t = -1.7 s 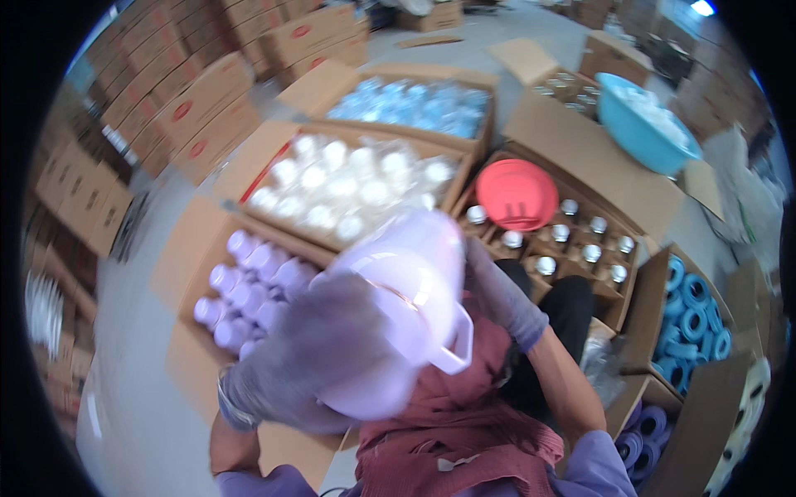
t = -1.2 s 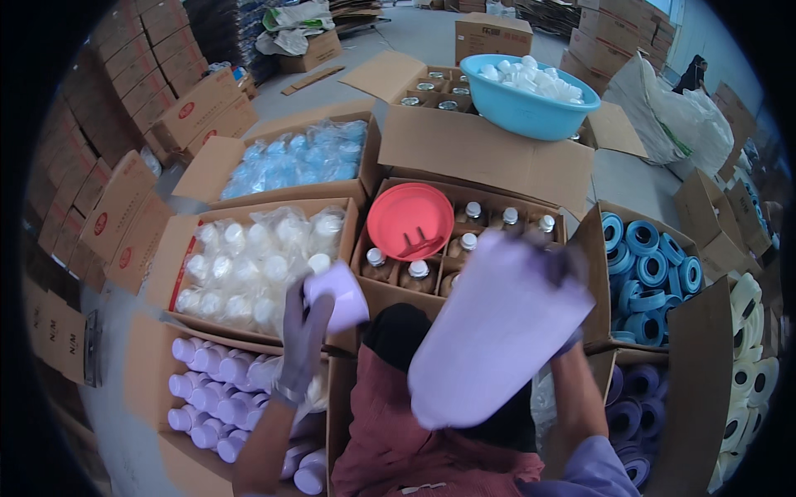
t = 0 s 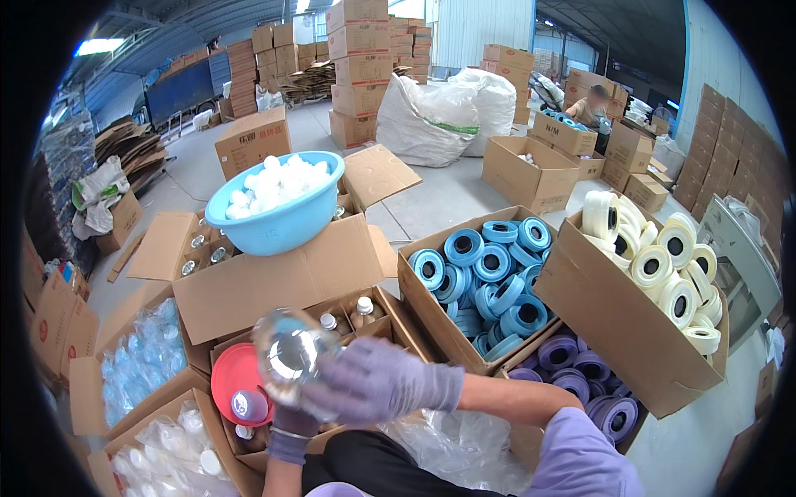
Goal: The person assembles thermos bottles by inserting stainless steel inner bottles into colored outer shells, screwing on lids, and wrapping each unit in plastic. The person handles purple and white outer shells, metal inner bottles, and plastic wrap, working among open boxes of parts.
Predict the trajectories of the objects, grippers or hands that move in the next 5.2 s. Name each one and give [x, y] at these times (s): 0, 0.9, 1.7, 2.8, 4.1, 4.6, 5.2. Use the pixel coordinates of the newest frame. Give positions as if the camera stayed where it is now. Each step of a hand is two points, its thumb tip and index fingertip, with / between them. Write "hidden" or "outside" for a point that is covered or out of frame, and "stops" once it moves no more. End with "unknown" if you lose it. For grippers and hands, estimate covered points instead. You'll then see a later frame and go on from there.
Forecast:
purple thermos shell: [336, 491] outside outside outside outside outside outside
silver inner bottle: [296, 358] hidden outside outside outside hidden hidden
purple base ring: hidden hidden hidden [549, 364] outside outside [516, 486]
left hand: [272, 369]/[300, 353] outside outside [329, 486]/[319, 472] outside/[308, 493] outside outside
right hand: [337, 410]/[308, 383] outside outside [560, 372]/[561, 363] [346, 438]/[341, 432] [323, 478]/outside [491, 486]/[475, 460]

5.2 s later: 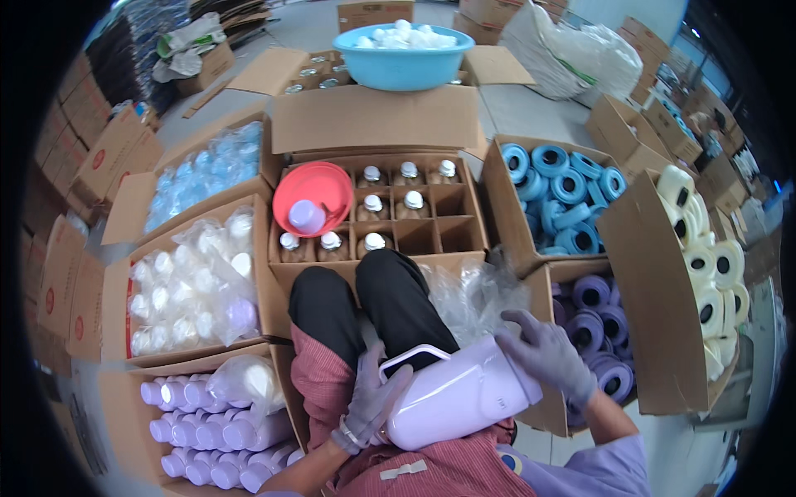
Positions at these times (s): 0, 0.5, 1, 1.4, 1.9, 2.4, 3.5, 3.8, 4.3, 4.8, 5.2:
purple thermos shell: [458, 398] [429, 350] [409, 351] [402, 342] [345, 280] [240, 219] [285, 314] [299, 335] [320, 319] [397, 353] [401, 354]
purple cup lid: [306, 216] [306, 216] [306, 216] [306, 216] [306, 216] [318, 221] hidden hidden hidden [318, 262] [369, 285]
purple base ring: [520, 369] [510, 331] [482, 306] [469, 296] [404, 234] [205, 178] [290, 253] [340, 284] [374, 277] hidden hidden
red pronged wrench: [328, 215] [328, 215] [328, 215] [328, 215] [328, 215] hidden [321, 201] [359, 250] [379, 235] [362, 186] [334, 219]
left hand: [407, 366]/[394, 346] [402, 373]/[411, 351] [357, 330]/[366, 312] [346, 327]/[351, 309] [280, 302]/[287, 290] [227, 254]/[233, 239] [222, 293]/[239, 290] [251, 295]/[266, 298] [248, 310]/[256, 306] [368, 328]/[382, 316] [250, 227]/[239, 228]
right hand: [502, 354]/[501, 320] [501, 286]/[475, 279] [460, 274]/[447, 245] [460, 247]/[435, 226] [393, 196]/[371, 197] [321, 233]/[303, 220] [331, 209]/[328, 207] [364, 261]/[331, 250] [370, 269]/[372, 260] [372, 196]/[373, 186] [337, 220]/[333, 208]

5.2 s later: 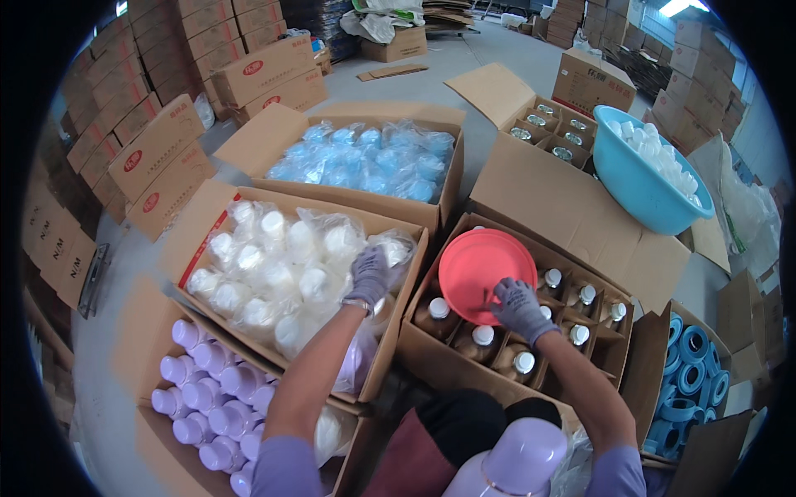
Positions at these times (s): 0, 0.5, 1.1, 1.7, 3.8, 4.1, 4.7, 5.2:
purple thermos shell: [491, 482] [491, 482] [491, 482] [471, 496] [241, 289] [330, 277] [377, 335] [377, 335]
purple cup lid: [527, 452] [527, 452] [527, 452] [507, 435] [178, 334] [266, 266] [316, 283] [375, 302]
clear plastic bag: [391, 252] [422, 179] [473, 313] [484, 473] [233, 294] [318, 278] [372, 316] [372, 316]
white thermos shell: hidden [375, 313] [375, 313] [375, 313] [348, 278] [517, 152] [476, 300] [451, 478]
white cup lid: hidden [377, 299] [377, 299] [377, 299] [380, 237] [561, 221] [711, 406] [480, 297]
left hand: [399, 261]/[385, 252] [392, 160]/[393, 131] [475, 341]/[461, 304] outside [248, 343]/[255, 338] [302, 316]/[304, 313] [418, 285]/[429, 265] [444, 462]/[433, 473]
right hand: [493, 307]/[495, 290] [472, 322]/[489, 270] [537, 341]/[544, 338] outside [392, 252]/[391, 220] [603, 224]/[593, 168] [687, 400]/[655, 302] [524, 309]/[537, 290]

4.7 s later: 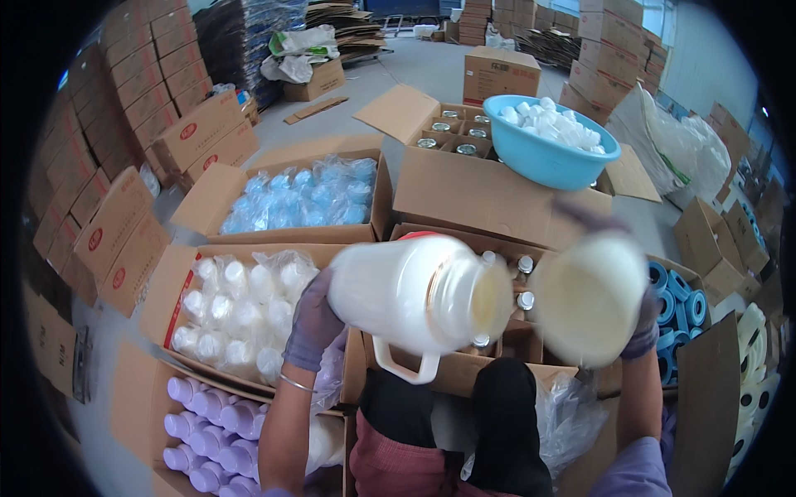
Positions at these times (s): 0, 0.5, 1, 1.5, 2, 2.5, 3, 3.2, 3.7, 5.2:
purple cup lid: [274, 321] [327, 322] stops
white thermos shell: [404, 296] [439, 453] [452, 452] [452, 452] [452, 452] [396, 495] [393, 441] [399, 427] [420, 461] [414, 395]
white cup lid: [592, 298] [406, 291] stops
silver inner bottle: [525, 304] [525, 304] [530, 291] [522, 319] [485, 337] [473, 388] [462, 429] [473, 416] [466, 468] hidden
left hand: [349, 292]/[353, 275] [412, 427]/[409, 441] [455, 300]/[467, 306] [427, 285]/[459, 276] [405, 297]/[407, 268] [369, 475]/[364, 443] [399, 455]/[389, 425] [404, 445]/[392, 416] [400, 449]/[392, 423] [443, 364]/[436, 349]
right hand: [580, 305]/[528, 244] [457, 295]/[464, 276] [532, 305]/[535, 277] [557, 342]/[587, 316] [521, 394]/[538, 363] outside/[483, 495] [469, 493]/[488, 421] [470, 475]/[503, 401] outside/[502, 465] [489, 480]/[513, 427]

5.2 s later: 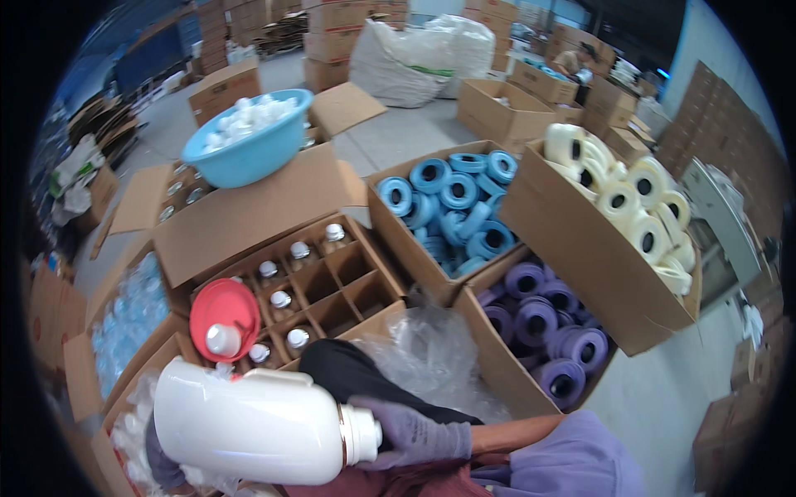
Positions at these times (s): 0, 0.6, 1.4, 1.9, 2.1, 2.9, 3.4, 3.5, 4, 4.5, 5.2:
white thermos shell: [255, 426] [342, 426] [352, 464] [352, 464] [352, 464] [364, 484] [433, 450] [419, 453] [339, 417] [320, 439] [289, 445]
cream base ring: hidden [643, 244] [247, 335] [255, 347] [287, 382] [328, 437] [471, 392] [457, 401] [397, 362] [348, 362] [298, 362]
left hand: [269, 385]/[258, 375] [316, 422]/[307, 418] [251, 374]/[240, 350] [290, 398]/[232, 356] [309, 443]/[272, 392] [320, 449]/[305, 420] [380, 460]/[374, 444] [373, 450]/[379, 437] [316, 452]/[311, 429] [284, 454]/[273, 426] [254, 452]/[245, 432]
right hand: [365, 461]/[345, 405] [645, 241]/[665, 231] [281, 357]/[250, 311] [254, 346]/[240, 341] [300, 358]/[302, 369] [348, 422]/[319, 421] [454, 374]/[438, 361] [464, 403]/[421, 386] [361, 326]/[338, 333] [323, 340]/[297, 324] [257, 336]/[235, 322]

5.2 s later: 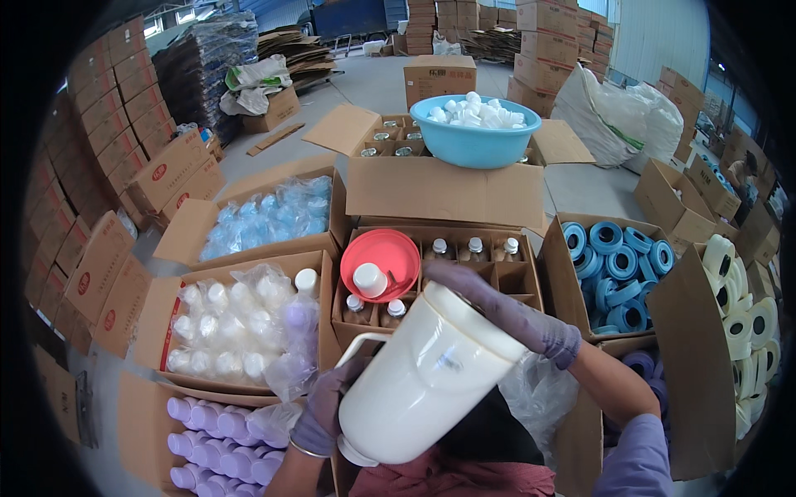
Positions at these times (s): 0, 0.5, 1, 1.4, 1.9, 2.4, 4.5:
red pronged wrench: [394, 281] hidden hidden hidden [383, 283] [401, 247] [365, 266]
white thermos shell: [420, 383] [374, 338] [258, 286] [309, 257] [251, 272] [327, 359] [435, 406]
white cup lid: [369, 280] [369, 280] [366, 281] [357, 285] [340, 349] hidden [459, 361]
cream base ring: [475, 321] [422, 287] [218, 231] [266, 224] [199, 195] [346, 310] hidden
left hand: [365, 375]/[367, 356] [312, 347]/[316, 330] [270, 333]/[259, 319] [311, 292]/[312, 279] [295, 338]/[280, 321] [284, 340]/[296, 338] [264, 358]/[254, 358]
right hand: [475, 279]/[439, 262] [395, 271]/[374, 252] [368, 295]/[353, 271] [362, 312]/[364, 270] [376, 281]/[381, 272] [398, 262]/[387, 255] [442, 339]/[451, 339]

